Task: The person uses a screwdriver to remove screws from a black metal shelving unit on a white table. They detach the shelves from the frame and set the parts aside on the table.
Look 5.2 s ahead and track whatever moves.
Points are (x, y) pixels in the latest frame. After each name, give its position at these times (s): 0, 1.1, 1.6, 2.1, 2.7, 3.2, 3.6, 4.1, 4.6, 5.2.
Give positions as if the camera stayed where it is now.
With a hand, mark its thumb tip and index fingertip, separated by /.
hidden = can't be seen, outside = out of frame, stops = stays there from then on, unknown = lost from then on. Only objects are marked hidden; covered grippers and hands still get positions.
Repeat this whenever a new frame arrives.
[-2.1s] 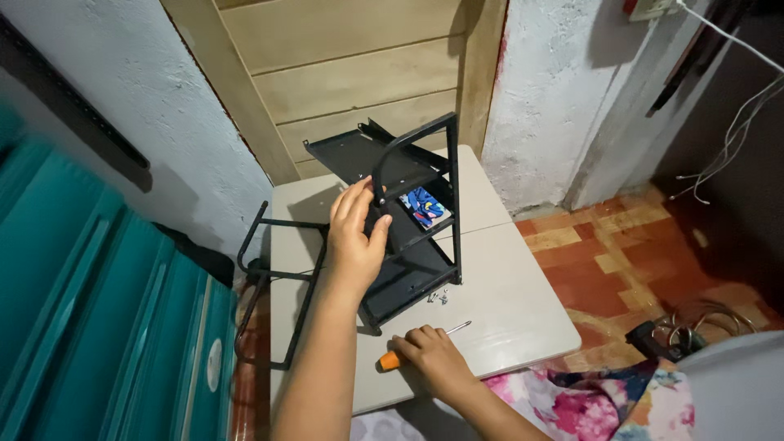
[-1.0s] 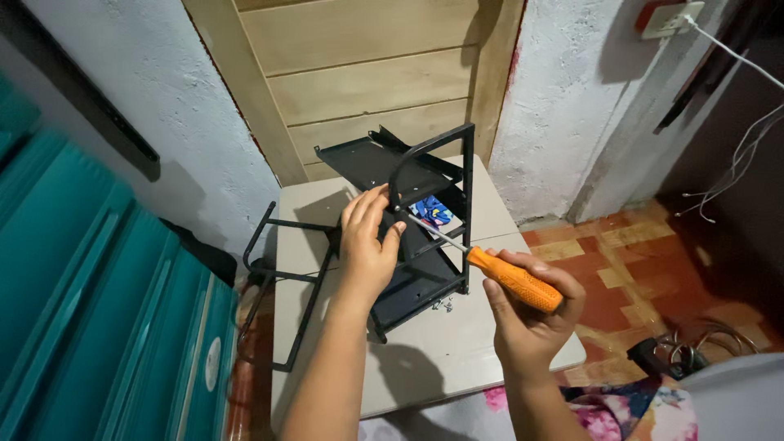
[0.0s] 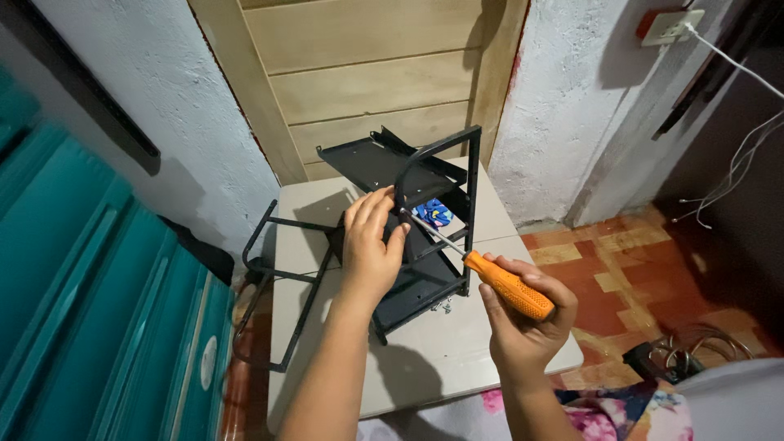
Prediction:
orange-handled screwdriver: (484, 267) (483, 268) (479, 268) (476, 269) (474, 269) (475, 270) (466, 266) stops
right hand: (483, 290)/(527, 279) (481, 290)/(525, 279) (478, 288)/(518, 276) (491, 291)/(502, 270) (488, 302)/(490, 275) (475, 301)/(490, 261) (473, 294)/(476, 268) (479, 296)/(474, 264) (481, 290)/(470, 262) (466, 283)/(473, 264)

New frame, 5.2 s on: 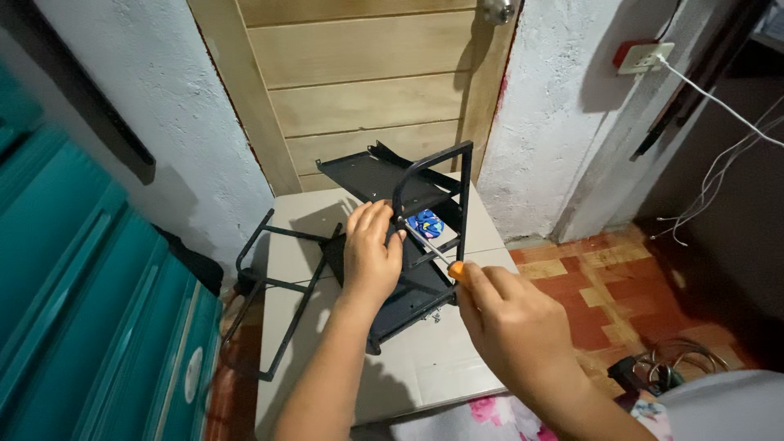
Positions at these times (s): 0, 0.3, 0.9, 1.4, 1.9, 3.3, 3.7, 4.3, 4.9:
orange-handled screwdriver: (457, 269) (450, 265) (459, 267) (453, 263) (455, 266) (458, 263) (460, 262) (458, 259) (483, 267)
right hand: (461, 286)/(468, 268) (469, 304)/(456, 266) (463, 284)/(471, 267) (472, 300)/(460, 264) (469, 291)/(464, 261) (467, 280)/(476, 269) (470, 290)/(457, 258) (478, 286)/(469, 257) (484, 280)/(492, 261)

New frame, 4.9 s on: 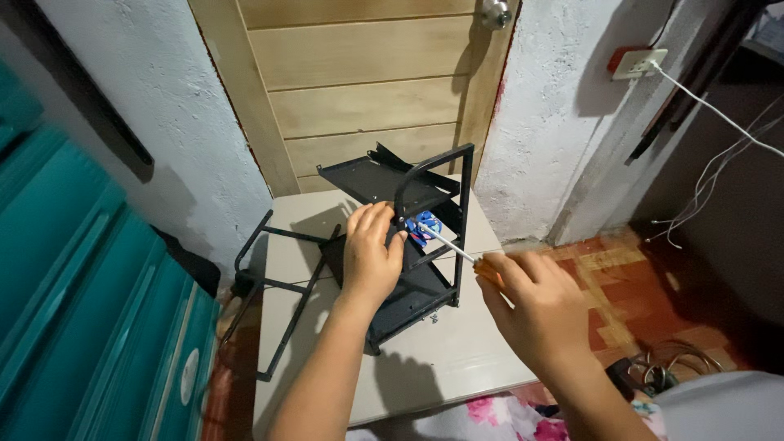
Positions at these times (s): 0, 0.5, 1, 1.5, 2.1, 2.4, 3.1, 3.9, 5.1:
orange-handled screwdriver: (483, 266) (478, 310) (458, 341) (444, 329) stops
left hand: (402, 235)/(391, 208) (401, 234)/(390, 208) (402, 233)/(391, 207) (402, 233)/(391, 207) (404, 234)/(392, 207) (401, 236)/(393, 205) (387, 239)/(393, 207) (393, 212)/(395, 210) (397, 211)/(401, 209)
right hand: (483, 279)/(490, 260) (485, 320)/(483, 304) (463, 342)/(462, 337) (446, 332)/(446, 324) (440, 288)/(442, 279) (410, 236)/(418, 228) (400, 219)/(407, 214) (402, 223)/(411, 215) (412, 225)/(412, 214)

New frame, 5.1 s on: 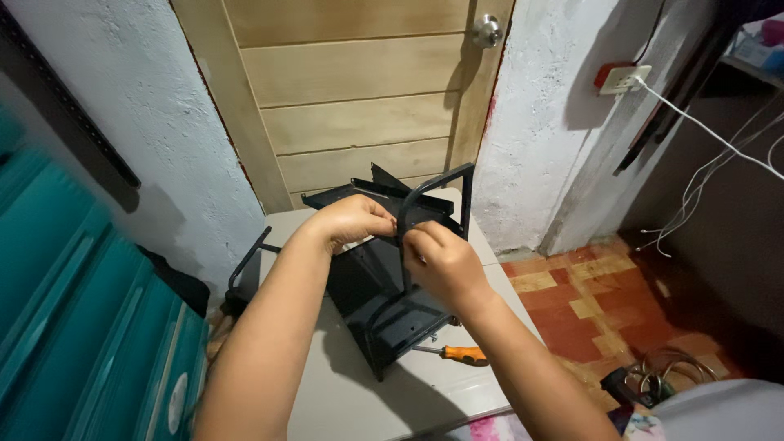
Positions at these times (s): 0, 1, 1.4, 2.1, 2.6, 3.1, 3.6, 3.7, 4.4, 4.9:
left hand: (392, 232)/(396, 230) (393, 232)/(397, 229) (399, 234)/(397, 235) (397, 233)/(396, 234) (400, 233)/(398, 235) (403, 237)/(401, 237) (413, 240)/(412, 238) (409, 239)/(408, 241) (407, 240)/(414, 235) (406, 244)/(416, 233)
right hand: (408, 248)/(409, 237) (414, 252)/(408, 238) (410, 241)/(416, 237) (411, 245)/(416, 236) (402, 294)/(484, 219) (404, 288)/(478, 223) (407, 288)/(474, 224) (408, 288)/(472, 224) (405, 287)/(463, 224) (406, 287)/(461, 222)

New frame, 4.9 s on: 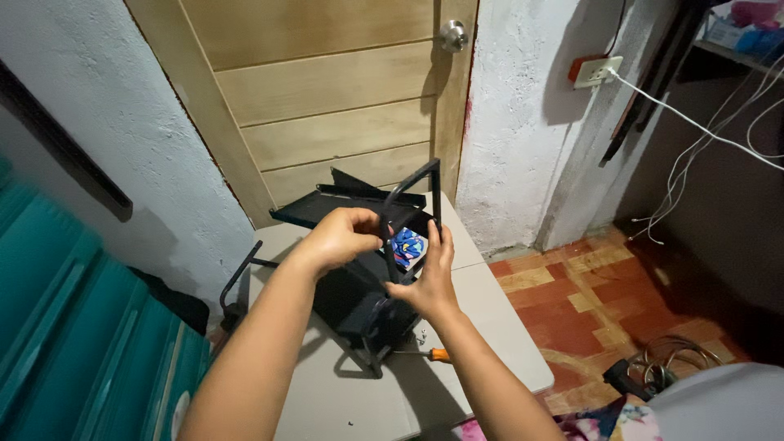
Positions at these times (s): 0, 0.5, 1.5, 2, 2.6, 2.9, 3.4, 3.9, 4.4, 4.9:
orange-handled screwdriver: (435, 354) (435, 354) (439, 356) (477, 307) (457, 281) (452, 280) (450, 278) (450, 269) (442, 271) (435, 274)
right hand: (387, 288)/(434, 221) (382, 287)/(429, 222) (444, 366)/(446, 351) (482, 321)/(483, 300) (464, 295)/(466, 271) (460, 293)/(462, 270) (459, 291)/(461, 271) (456, 282)/(460, 264) (458, 284)/(452, 269) (462, 302)/(444, 268)

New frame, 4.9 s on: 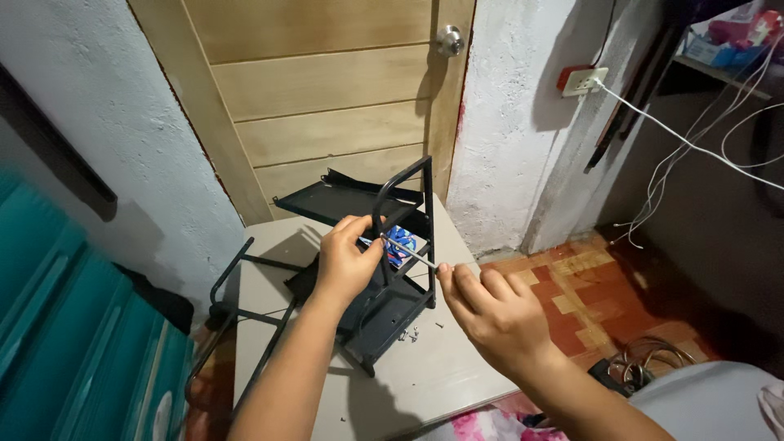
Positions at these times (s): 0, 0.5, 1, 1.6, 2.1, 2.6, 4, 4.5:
right hand: (461, 297)/(444, 264) (454, 287)/(454, 272) (465, 290)/(448, 259) (461, 290)/(446, 261) (454, 285)/(453, 262) (454, 280)/(462, 270) (457, 281)/(453, 261) (460, 279)/(457, 264)

